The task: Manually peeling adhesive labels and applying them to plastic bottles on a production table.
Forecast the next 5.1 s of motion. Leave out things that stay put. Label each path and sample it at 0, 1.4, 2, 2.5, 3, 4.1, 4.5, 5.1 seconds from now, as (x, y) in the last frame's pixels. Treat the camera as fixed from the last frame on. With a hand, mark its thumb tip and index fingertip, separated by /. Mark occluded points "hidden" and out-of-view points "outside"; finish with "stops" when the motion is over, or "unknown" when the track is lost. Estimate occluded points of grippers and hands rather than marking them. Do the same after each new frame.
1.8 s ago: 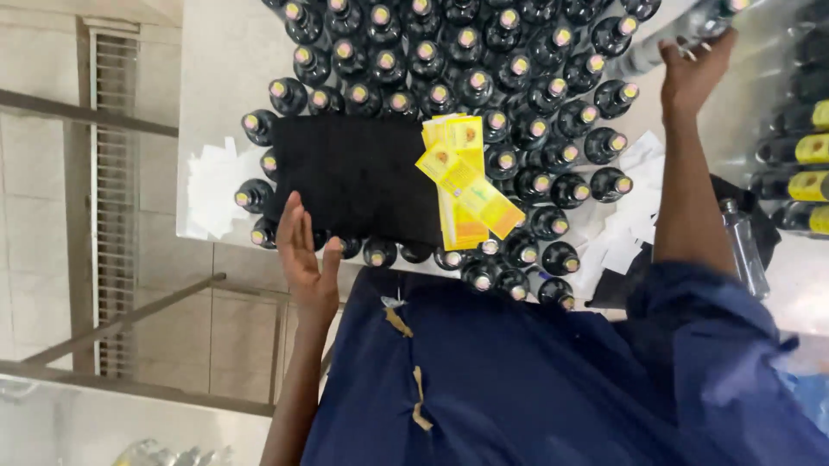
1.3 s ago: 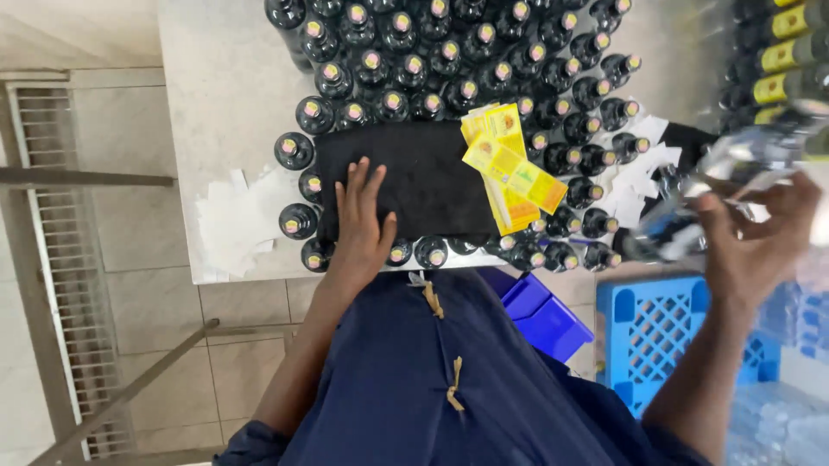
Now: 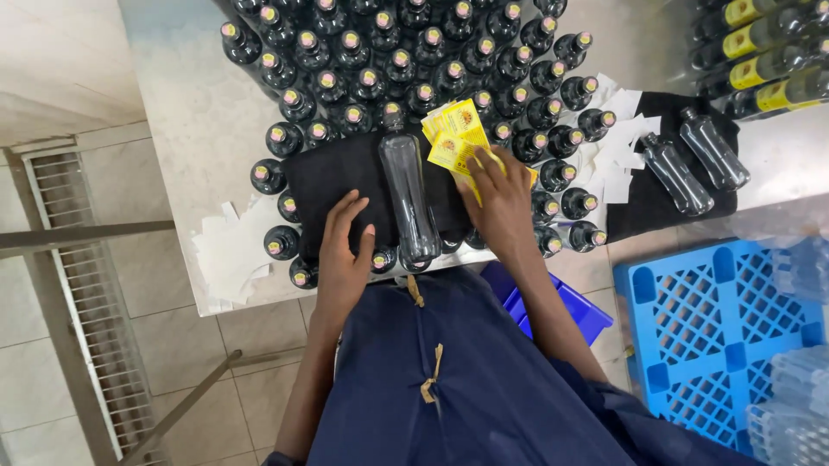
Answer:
yellow adhesive label: (469, 163) (463, 210) (445, 192) (452, 229) (453, 214) (457, 207) (537, 187) (434, 220)
white label backing strip: hidden hidden hidden hidden (437, 248) (362, 216) (232, 242) hidden
left hand: (367, 226)/(367, 197) (455, 205)/(445, 190) (372, 188)/(363, 176) (412, 191)/(400, 176) (467, 207)/(458, 191) (306, 208)/(326, 178) (179, 263)/(188, 248) (433, 263)/(415, 224)
right hand: (460, 181)/(466, 160) (462, 220)/(460, 194) (505, 215)/(509, 218) (575, 178)/(576, 171) (489, 210)/(502, 184) (498, 208)/(515, 180) (566, 195)/(572, 166) (446, 239)/(446, 200)

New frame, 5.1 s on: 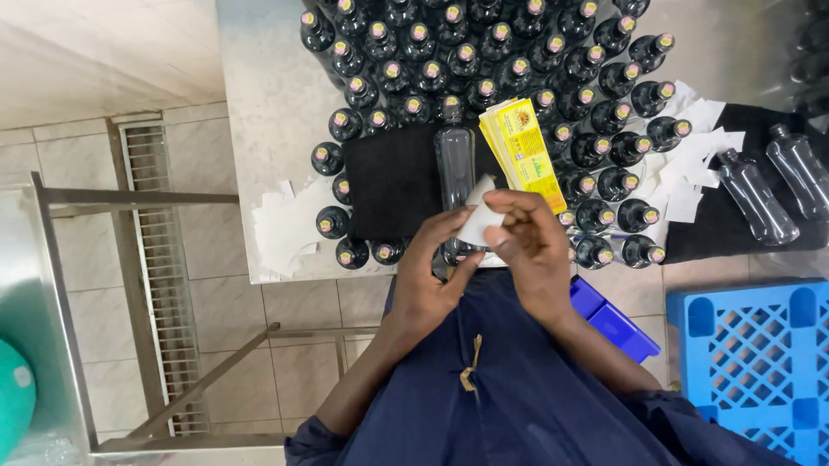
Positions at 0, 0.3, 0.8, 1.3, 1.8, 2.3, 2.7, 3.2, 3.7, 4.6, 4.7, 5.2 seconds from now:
clear plastic bottle: (456, 175) (456, 175) (456, 175) (456, 175) (456, 175) (456, 175) (456, 175) (456, 175) (461, 175) (530, 173) (534, 170) (462, 264)
yellow adhesive label: (482, 215) (441, 198) (474, 209) (474, 186) (472, 186) (472, 187) (471, 187) (467, 188) (464, 186) (524, 218) (528, 216) (485, 309)
left hand: (476, 255)/(463, 215) (420, 217)/(405, 192) (451, 218)/(441, 208) (452, 192)/(432, 172) (451, 191)/(433, 171) (450, 192)/(432, 172) (448, 193)/(431, 174) (447, 192)/(430, 174) (463, 172)/(434, 163) (492, 215)/(470, 202) (527, 227)/(512, 210) (445, 307)/(438, 262)
right hand: (492, 232)/(496, 194) (488, 256)/(480, 242) (491, 212)/(493, 212) (489, 181)/(492, 178) (487, 182)/(491, 182) (488, 182)/(491, 186) (487, 179)/(490, 187) (482, 186)/(488, 193) (469, 197)/(490, 184) (498, 253)/(518, 220) (507, 246)/(525, 254) (458, 289)/(478, 238)

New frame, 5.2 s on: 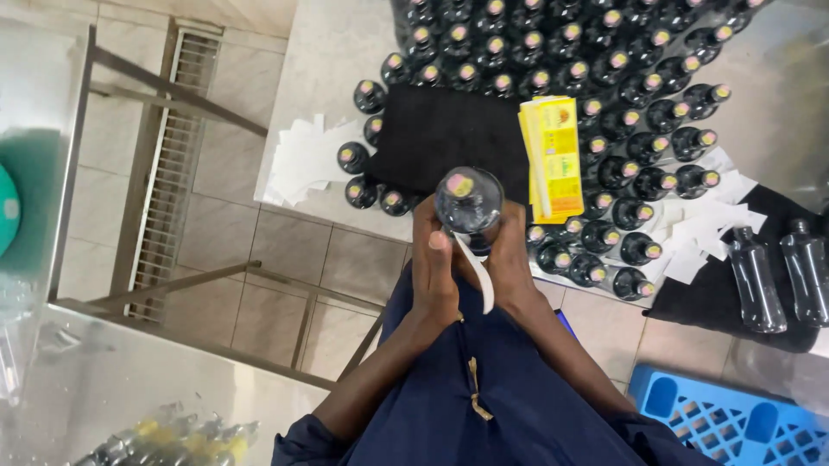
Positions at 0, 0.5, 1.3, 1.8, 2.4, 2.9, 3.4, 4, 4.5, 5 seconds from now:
clear plastic bottle: (469, 207) (349, 272) (283, 337) (261, 356) (250, 367) (244, 375) (249, 382) outside outside hidden
yellow adhesive label: (474, 263) (377, 298) (312, 335) (292, 354) (267, 368) (262, 372) (260, 373) outside outside hidden
left hand: (440, 234)/(447, 199) (315, 291)/(333, 223) (274, 356)/(233, 283) (208, 374)/(215, 286) (186, 363)/(201, 295) (196, 373)/(211, 314) (265, 377)/(262, 354) outside outside (195, 411)/(189, 412)
right hand: (453, 244)/(490, 200) (376, 326)/(379, 272) (305, 353)/(307, 312) (287, 391)/(273, 331) (275, 418)/(269, 353) (275, 421)/(268, 376) (283, 410)/(268, 378) (309, 404)/(275, 364) (334, 372)/(306, 339) (343, 354)/(322, 327)

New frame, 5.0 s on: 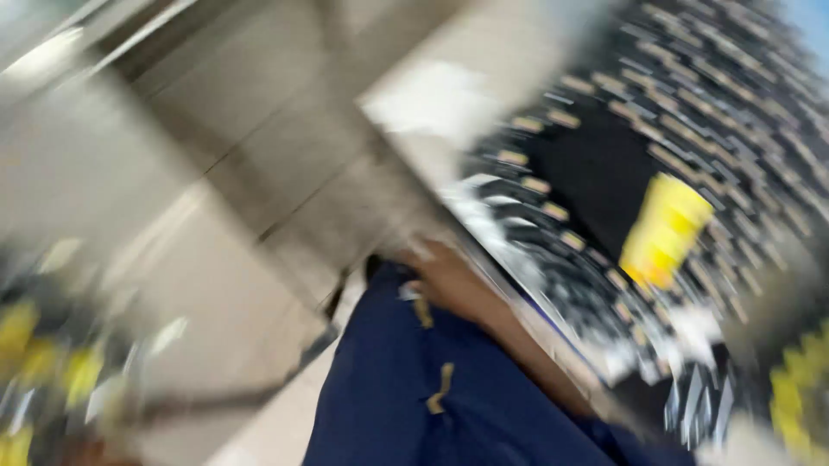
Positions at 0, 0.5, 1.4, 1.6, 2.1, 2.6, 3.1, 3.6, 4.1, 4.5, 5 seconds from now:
clear plastic bottle: hidden hidden outside outside (670, 196) (651, 166) (653, 170) (660, 161) (672, 154) (666, 154) (676, 160)
black cloth pad: (596, 175) (596, 175) (596, 175) (596, 175) (596, 175) (615, 168) (616, 172) (617, 166) (628, 160) (630, 156) (639, 166)
left hand: (168, 254)/(162, 252) (358, 115)/(350, 98) (602, 163)/(604, 142) (589, 151)/(596, 115) (577, 140)/(589, 100) (621, 155)/(626, 140) (601, 142)/(614, 129) (587, 140)/(599, 128) (597, 140)/(609, 132) (591, 132)/(597, 120) (587, 128)/(605, 91)
right hand: (411, 285)/(403, 250) (709, 287)/(715, 284) outside (816, 378)/outside (666, 176)/(678, 196) (631, 180)/(655, 179) (609, 193)/(649, 189) (628, 186)/(649, 184) (626, 167)/(673, 171) (635, 172)/(666, 177) (663, 191)/(690, 187)

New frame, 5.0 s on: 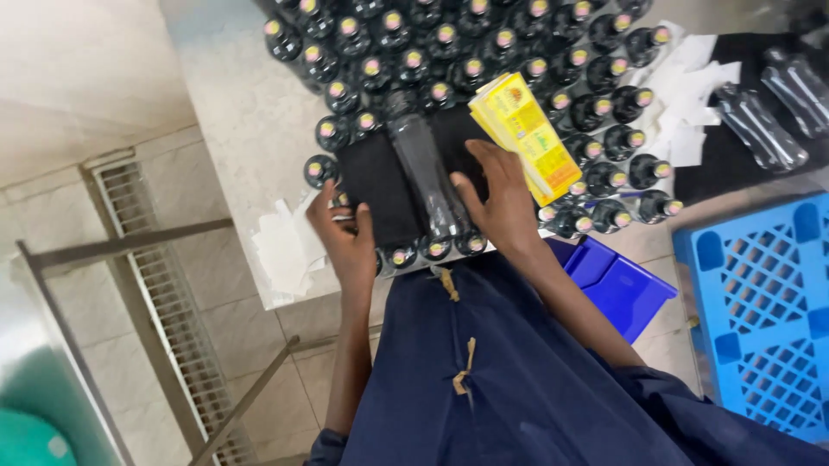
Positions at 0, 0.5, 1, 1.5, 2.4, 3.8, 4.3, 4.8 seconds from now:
yellow adhesive label: (530, 136) (511, 127) (522, 138) (524, 171) (520, 183) (526, 220) (513, 189) (540, 208)
white label backing strip: hidden hidden hidden hidden hidden hidden (383, 221) (298, 241)
left hand: (360, 210)/(328, 183) (403, 197)/(402, 176) (473, 177)/(457, 142) (510, 183)/(508, 161) (518, 182)/(504, 155) (547, 242)/(538, 180) (326, 233)/(347, 207) (267, 267)/(266, 258)
right hand: (457, 177)/(469, 144) (513, 155)/(520, 139) (542, 169)/(545, 161) (530, 188)/(543, 157) (529, 197)/(526, 167) (528, 220)/(533, 211) (572, 195)/(576, 189) (584, 209)/(585, 199)

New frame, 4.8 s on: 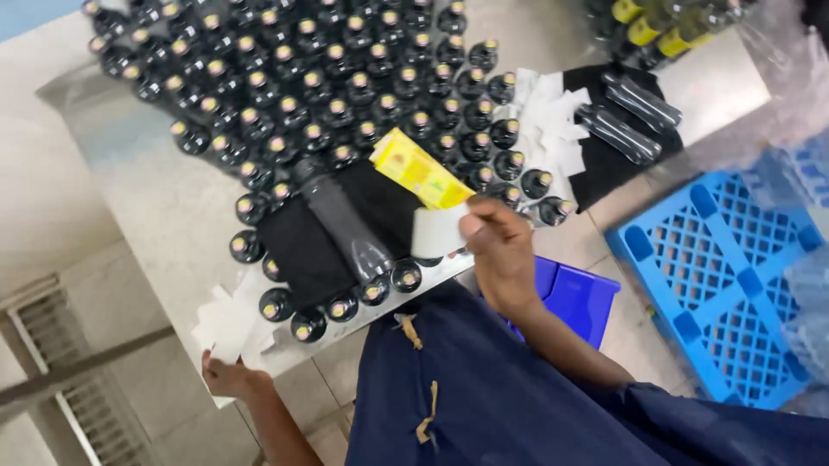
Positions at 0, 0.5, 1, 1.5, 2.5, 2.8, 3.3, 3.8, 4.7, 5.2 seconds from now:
clear plastic bottle: (346, 224) (346, 224) (346, 224) (346, 224) (346, 224) (346, 224) (346, 224) (346, 224) (346, 224) (332, 207)
yellow adhesive label: (440, 230) (414, 255) (341, 270) (335, 268) (367, 269) (350, 230) (345, 221) (343, 220) (344, 222) (338, 221)
left hand: (205, 359)/(204, 351) (362, 320)/(354, 293) (327, 297)/(307, 275) (312, 297)/(305, 276) (341, 286)/(337, 278) (326, 245)/(311, 235) (323, 234)/(308, 226) (321, 233)/(307, 227) (324, 232)/(309, 226) (322, 225)/(313, 219)
right hand: (468, 220)/(468, 213) (431, 274)/(425, 267) (387, 336)/(382, 321) (413, 377)/(385, 361) (385, 263)/(389, 264) (358, 222)/(370, 228) (357, 212)/(365, 213) (355, 212)/(362, 212) (358, 215)/(363, 215) (365, 231)/(364, 212)

